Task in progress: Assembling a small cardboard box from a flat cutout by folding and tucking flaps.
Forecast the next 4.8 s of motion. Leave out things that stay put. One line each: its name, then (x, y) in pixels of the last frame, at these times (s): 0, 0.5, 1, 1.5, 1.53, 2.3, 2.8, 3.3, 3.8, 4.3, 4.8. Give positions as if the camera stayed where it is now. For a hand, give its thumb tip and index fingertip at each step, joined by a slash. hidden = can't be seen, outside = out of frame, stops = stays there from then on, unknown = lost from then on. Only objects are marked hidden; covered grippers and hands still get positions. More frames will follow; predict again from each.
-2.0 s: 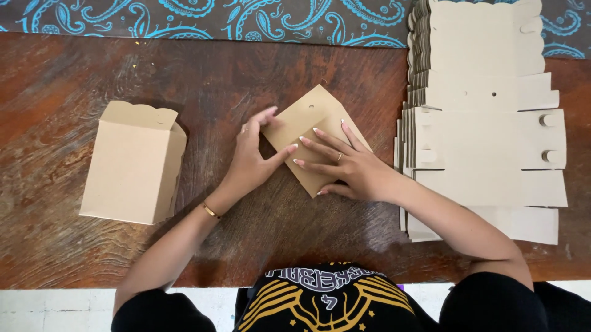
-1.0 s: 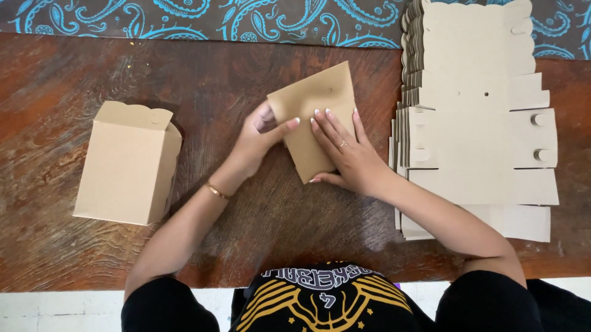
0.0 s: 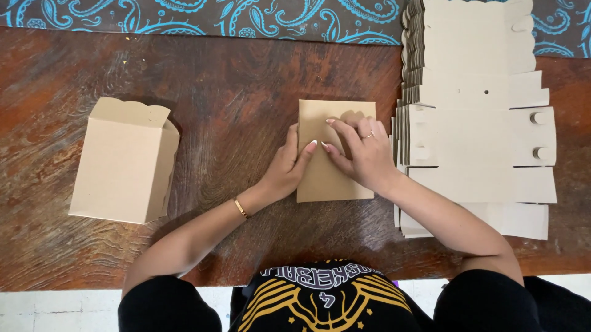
left hand: (313, 144)/(315, 124) (314, 143)/(317, 123) (315, 145)/(317, 122) (316, 148)/(317, 127) (318, 150)/(317, 128) (318, 152)/(315, 132) (318, 151)/(314, 129) (318, 152)/(317, 128) stops
right hand: (327, 143)/(331, 120) (327, 141)/(329, 123) (326, 142)/(329, 124) (325, 144)/(330, 123) (325, 145)/(331, 124) (324, 148)/(334, 125) stops

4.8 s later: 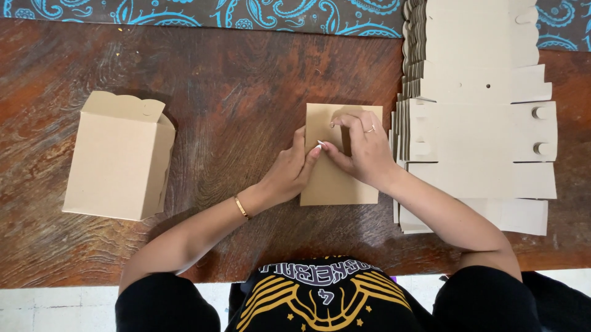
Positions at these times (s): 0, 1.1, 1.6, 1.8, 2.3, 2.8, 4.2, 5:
brown cardboard box cutout with holes and tabs: (342, 154) (343, 155) (342, 156) (342, 156) (333, 149) (306, 128) (352, 42) (361, 58)
left hand: (320, 151)/(319, 126) (319, 151)/(318, 128) (319, 151)/(319, 127) (320, 152)/(320, 127) (309, 136)/(312, 118) (264, 103)/(269, 73) (345, 51)/outside (326, 55)/outside
right hand: (324, 141)/(335, 123) (325, 141)/(337, 126) (323, 140)/(339, 126) (324, 140)/(339, 128) (328, 137)/(341, 112) (349, 130)/(339, 104) outside (440, 6)/(421, 16)

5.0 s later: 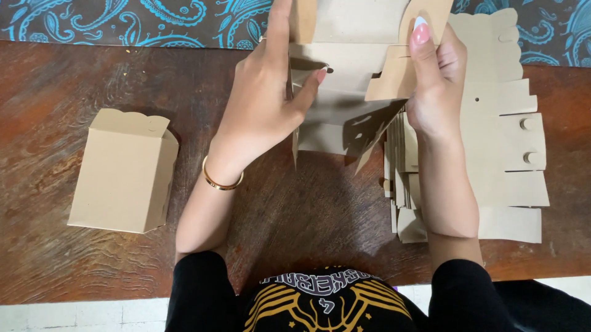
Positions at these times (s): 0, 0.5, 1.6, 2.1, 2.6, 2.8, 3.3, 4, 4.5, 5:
left hand: (319, 71)/outside (309, 76)/outside (324, 78)/(297, 5) (321, 52)/outside (276, 28)/outside (271, 26)/outside (261, 14)/outside (253, 14)/(257, 16) (251, 9)/(259, 19) (302, 56)/(268, 20)
right hand: (420, 28)/(404, 37) (421, 29)/(404, 38) (420, 24)/(419, 1) (404, 32)/outside (458, 18)/(456, 10) (458, 18)/outside (457, 15)/outside (472, 11)/outside (460, 16)/outside (469, 35)/(486, 27)

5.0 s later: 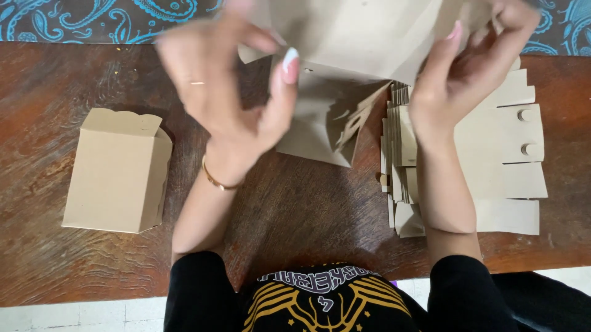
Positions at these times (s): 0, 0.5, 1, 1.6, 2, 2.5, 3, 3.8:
brown cardboard box cutout with holes and tabs: (342, 74) (340, 95) (343, 96) (339, 96) (338, 97) (333, 96) (314, 89) (301, 69)
left hand: (289, 50)/(252, 14) (329, 56)/(344, 28) (343, 67)/(358, 50) (346, 66)/(361, 44) (345, 66)/(358, 42) (345, 67)/(358, 46) (350, 74)/(368, 57) (347, 77)/(369, 58)
right hand: (461, 25)/(479, 16) (388, 50)/(394, 56) (381, 57)/(397, 69) (372, 60)/(385, 70) (369, 61)/(381, 70) (369, 62)/(377, 70) (373, 63)/(385, 74) (380, 68)/(385, 70)

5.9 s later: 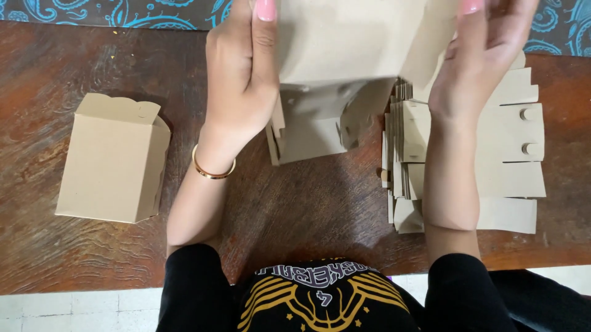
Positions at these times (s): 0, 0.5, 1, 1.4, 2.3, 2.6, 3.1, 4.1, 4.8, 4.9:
brown cardboard box cutout with holes and tabs: (337, 74) (362, 83) (384, 86) (374, 86) (361, 85) (363, 80) (363, 78) (358, 82) (352, 83) (352, 84)
left hand: (263, 11)/(268, 35) (360, 65)/(359, 22) (366, 58)/(402, 31) (354, 57)/(369, 14) (339, 36)/(330, 38) (343, 41)/(341, 54) (349, 48)/(350, 66) (349, 54)/(343, 65) (347, 58)/(337, 76) (348, 59)/(337, 79)
right hand: outside (412, 90)/(420, 53) (449, 28)/(475, 23) (420, 27)/(468, 23) (380, 41)/(389, 32) (377, 49)/(392, 36) (367, 61)/(381, 44) (371, 54)/(380, 37) (364, 65)/(376, 47) (364, 67)/(375, 48)

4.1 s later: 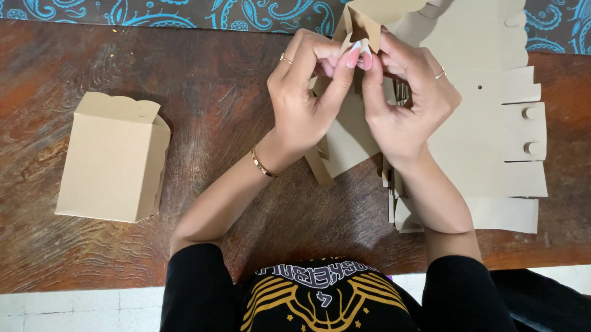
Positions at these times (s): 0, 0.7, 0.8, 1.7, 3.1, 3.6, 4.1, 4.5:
brown cardboard box cutout with holes and tabs: (360, 81) (355, 83) (354, 83) (357, 83) (319, 57) (320, 53) (343, 56) (344, 61)
left hand: (352, 53)/(345, 64) (350, 57)/(340, 76) (350, 59)/(339, 79) (364, 60)/(347, 42) unknown
right hand: (373, 53)/(383, 36) (366, 64)/(378, 46) (367, 66)/(378, 47) (379, 58)/(398, 35) (386, 78)/outside (385, 63)/(392, 36) (385, 47)/(405, 5) (362, 65)/(403, 7)

